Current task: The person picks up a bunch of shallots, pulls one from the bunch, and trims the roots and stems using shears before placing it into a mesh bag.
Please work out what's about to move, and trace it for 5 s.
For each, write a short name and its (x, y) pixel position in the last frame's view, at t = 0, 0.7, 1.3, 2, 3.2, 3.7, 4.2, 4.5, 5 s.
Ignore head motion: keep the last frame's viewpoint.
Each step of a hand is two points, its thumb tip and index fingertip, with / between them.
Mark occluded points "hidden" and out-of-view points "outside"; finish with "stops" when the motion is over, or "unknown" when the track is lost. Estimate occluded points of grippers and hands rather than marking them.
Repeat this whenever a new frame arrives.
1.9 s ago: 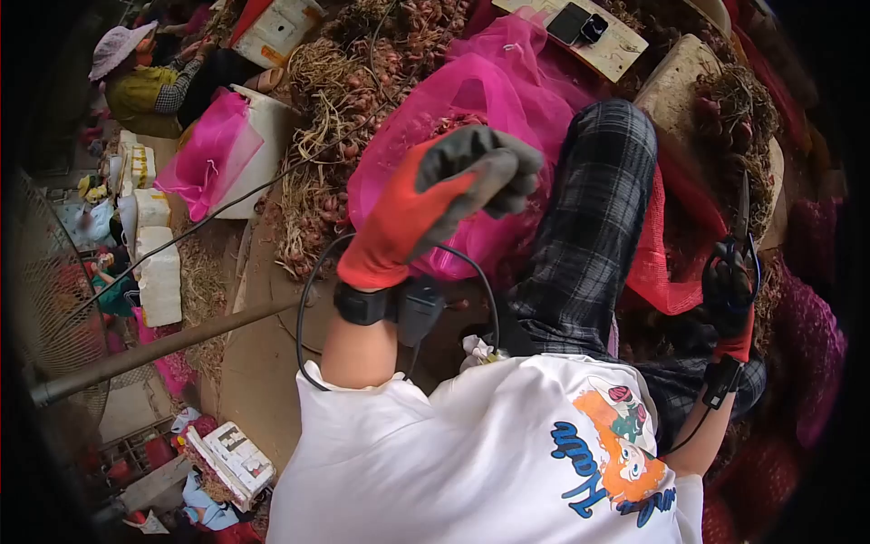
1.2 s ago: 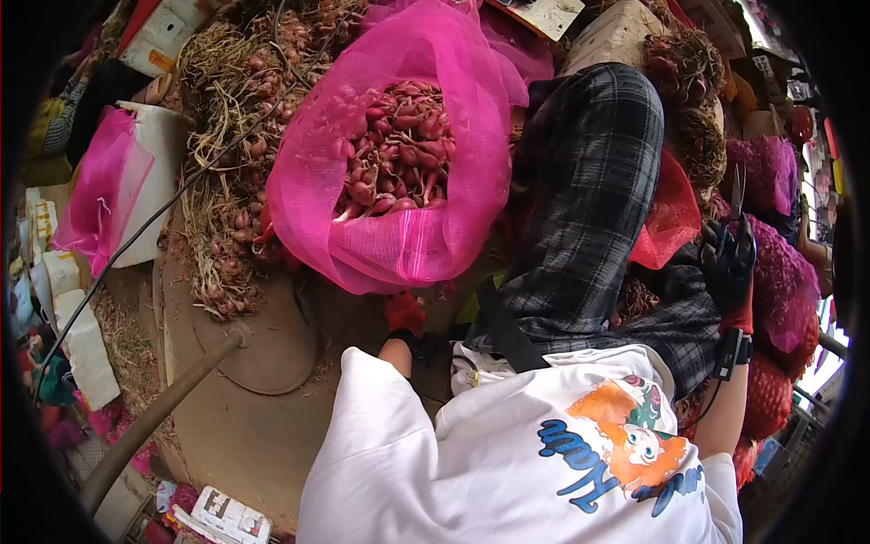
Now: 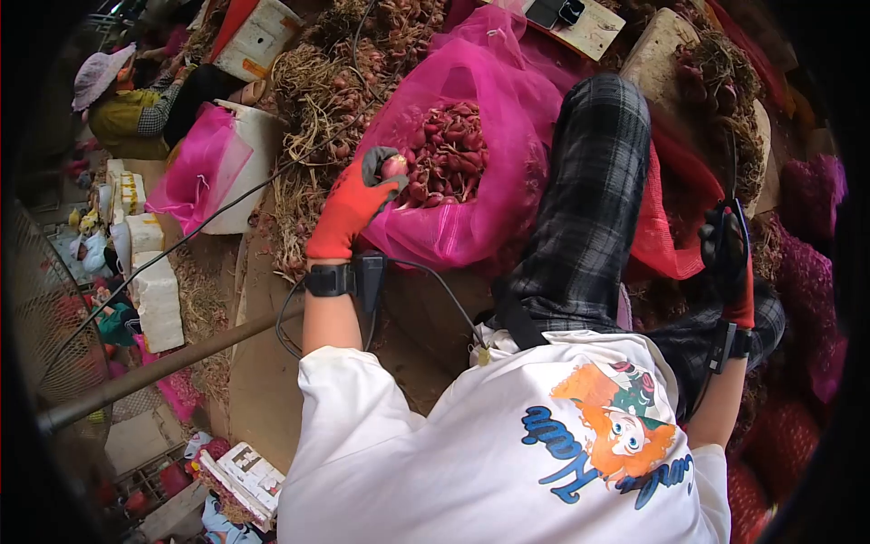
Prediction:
blue-handled shears: (735, 204) (769, 214) (759, 238) (819, 218) (780, 189) (774, 191) (767, 194) (775, 195) (766, 195)
bunch of shallots with dry stems: (735, 133) (735, 133) (735, 133) (735, 133) (735, 133) (735, 133) (735, 133) (735, 133) (738, 152)
left hand: (403, 181)/(398, 152) outside (761, 87)/(764, 110) (735, 93)/(730, 103) (720, 136)/(722, 117) unknown
right hand: (732, 220)/(715, 210) (754, 230)/(743, 210) (746, 256)/(735, 244) (819, 226)/(804, 214) (782, 199)/(767, 195) unknown

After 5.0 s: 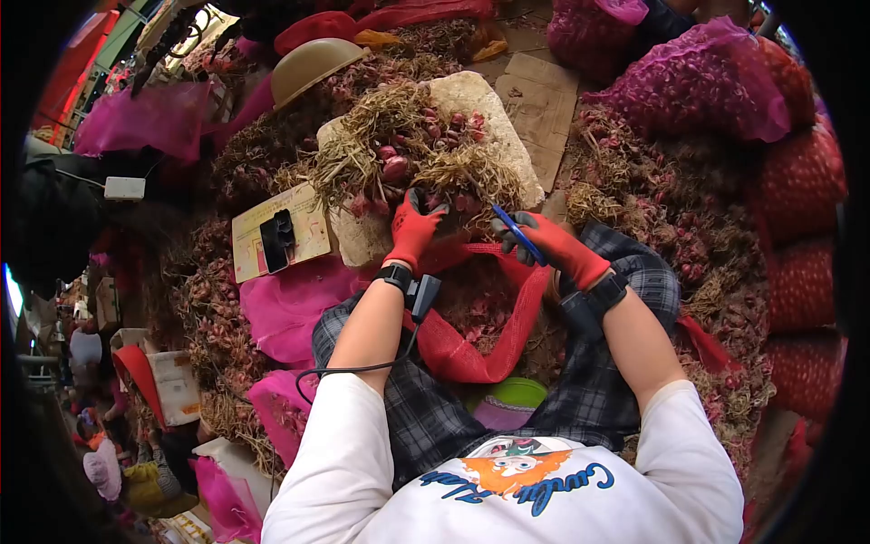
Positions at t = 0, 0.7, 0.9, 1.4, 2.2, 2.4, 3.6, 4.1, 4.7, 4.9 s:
blue-handled shears: (500, 215) (509, 224) (477, 230) (465, 213) (473, 208) (475, 210) (502, 298) (506, 279) (477, 283) (496, 272)
red shallot with roots: hidden (418, 203) (418, 205) (413, 206) (409, 204) (409, 204) (458, 297) (440, 306) (459, 311) (461, 312)
left hand: (439, 210)/(419, 190) (427, 214)/(418, 193) (426, 218)/(417, 196) (424, 217)/(408, 194) (410, 204)/(412, 197) (409, 199)/(417, 200) (460, 306)/(455, 293) (433, 308)/(440, 310) (458, 313)/(467, 304) (449, 314)/(464, 309)
right hand: (506, 229)/(498, 230) (515, 232)/(515, 247) (488, 239)/(487, 255) (479, 222)/(466, 228) (480, 224)/(481, 230) (484, 223)/(482, 234) (516, 307)/(523, 296) (516, 316)/(516, 309) (477, 316)/(472, 305) (490, 302)/(482, 297)

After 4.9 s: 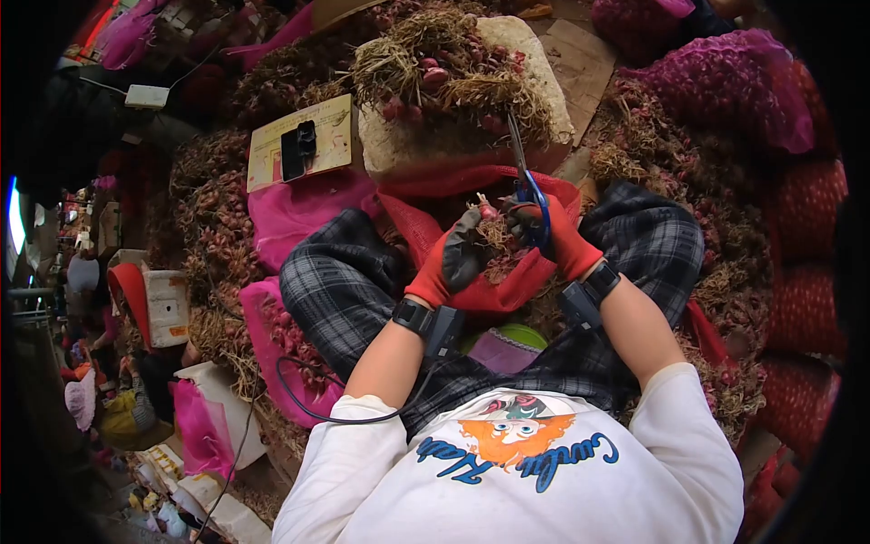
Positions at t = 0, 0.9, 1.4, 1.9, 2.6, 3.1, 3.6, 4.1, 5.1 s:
blue-handled shears: (526, 180) (534, 185) (544, 269) (542, 280) (542, 279) (530, 276) (535, 269) (532, 271) (528, 275)
red shallot with roots: (487, 212) (481, 225) (471, 228) (469, 243) (479, 256) (485, 264) (474, 238) (473, 242) (480, 242)
left hand: (474, 211)/(490, 209) (462, 225)/(471, 218) (445, 228)/(453, 224) (448, 239)/(458, 239) (461, 248)/(474, 253) (470, 266)/(480, 259) (469, 244)/(469, 236) (472, 246)/(470, 239) (477, 254)/(469, 230)
right hand: (517, 209)/(508, 205) (526, 216)/(534, 198) (545, 299)/(563, 283) (557, 313)/(564, 285) (555, 310)/(562, 285) (537, 305)/(553, 284) (537, 295)/(556, 280) (536, 297)/(554, 286) (530, 296)/(547, 299)

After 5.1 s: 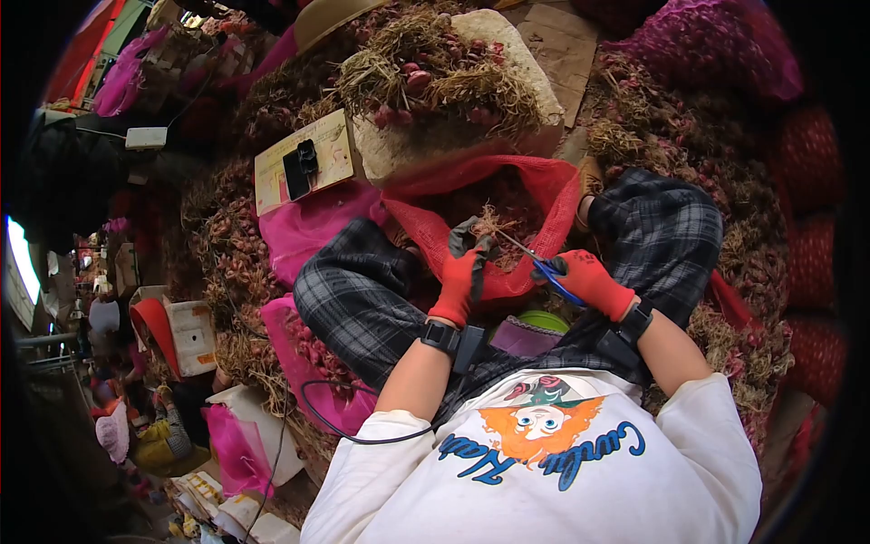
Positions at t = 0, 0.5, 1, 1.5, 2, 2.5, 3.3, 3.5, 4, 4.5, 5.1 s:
blue-handled shears: (536, 258) (520, 188) (513, 197) (569, 227) (548, 268) (533, 258) (536, 258) (543, 255) (545, 262) (528, 205) (518, 201)
red shallot with roots: (484, 233) (493, 228) (485, 240) (485, 232) (472, 248) (476, 227) (485, 233) (478, 232) (484, 240) (502, 248) (494, 238)
left hand: (483, 245)/(472, 222) (491, 244)/(483, 219) (468, 232)/(478, 231) (464, 228)/(470, 222) (464, 236)/(468, 240) (460, 227)/(462, 224) (467, 229)/(473, 225) (458, 226)/(467, 223) (469, 226)/(478, 228) (492, 250)/(497, 234) (502, 259)/(504, 235)
right hand: (539, 278)/(558, 279) (514, 222)/(507, 217) (519, 228)/(526, 219) (573, 260)/(585, 243) (567, 288)/(577, 269) (542, 289)/(547, 280) (548, 287)/(547, 280) (551, 285)/(551, 276) (553, 289)/(551, 278) (524, 248)/(524, 239) (512, 237)/(509, 220)

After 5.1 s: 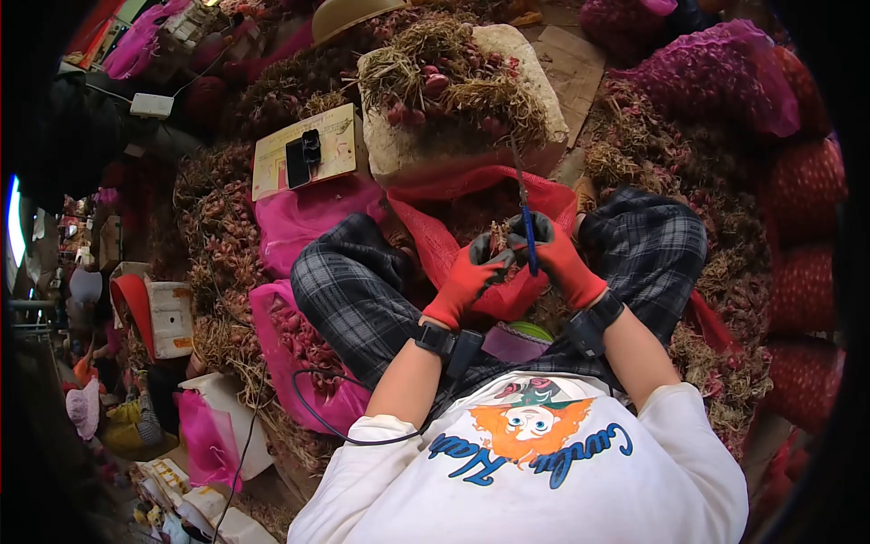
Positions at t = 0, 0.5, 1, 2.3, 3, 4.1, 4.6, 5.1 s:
blue-handled shears: (525, 207) (509, 211) (506, 207) (501, 217) (498, 215) (514, 199) (506, 210) (529, 202)
red shallot with roots: (498, 241) (501, 254) (498, 242) (488, 240) (479, 234) (490, 233) (494, 247) (494, 237)
left hand: (503, 261)/(506, 239) (505, 257)/(513, 255) (496, 250)/(503, 241) (479, 236)/(490, 242) (464, 229)/(478, 226) (493, 247)/(499, 230) (496, 262)/(492, 233) (489, 236)/(505, 231)

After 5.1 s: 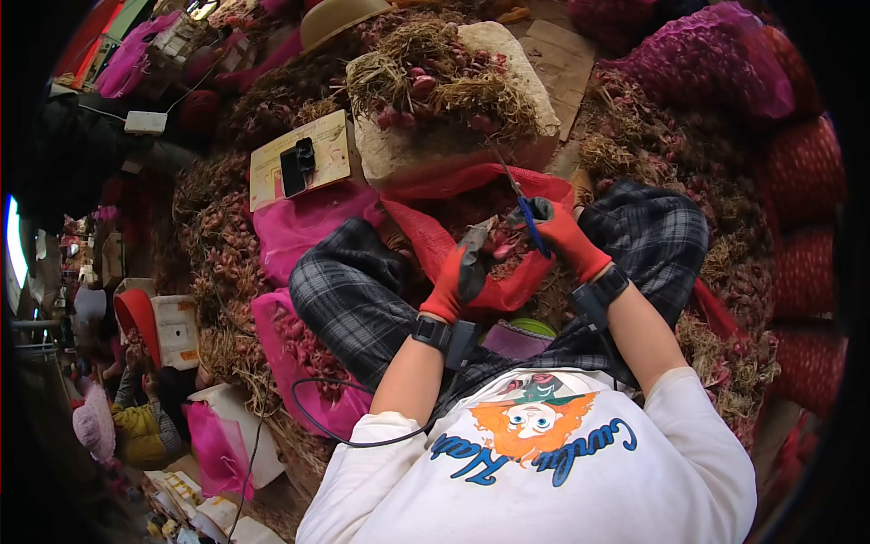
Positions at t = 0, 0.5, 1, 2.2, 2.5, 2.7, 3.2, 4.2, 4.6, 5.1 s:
blue-handled shears: (521, 199) (501, 214) (511, 191) (524, 198) (508, 203) (493, 211) (488, 214) (460, 222) (485, 207) (504, 200)
left hand: (482, 234)/(499, 228) (487, 240)/(492, 222) (478, 231)/(488, 220) (490, 241)/(493, 225) (488, 241)/(490, 226) (490, 249)/(494, 236) (482, 244)/(497, 236) (479, 252)/(486, 240) (467, 232)/(479, 223) (477, 235)/(491, 230)
right hand: (518, 226)/(516, 216) (506, 241)/(501, 233) (510, 219)/(507, 207) (517, 228)/(516, 220) (511, 231)/(511, 221) (501, 236)/(506, 221) (502, 250)/(497, 224) (492, 242)/(482, 217) (494, 235)/(494, 219) (501, 238)/(499, 220)

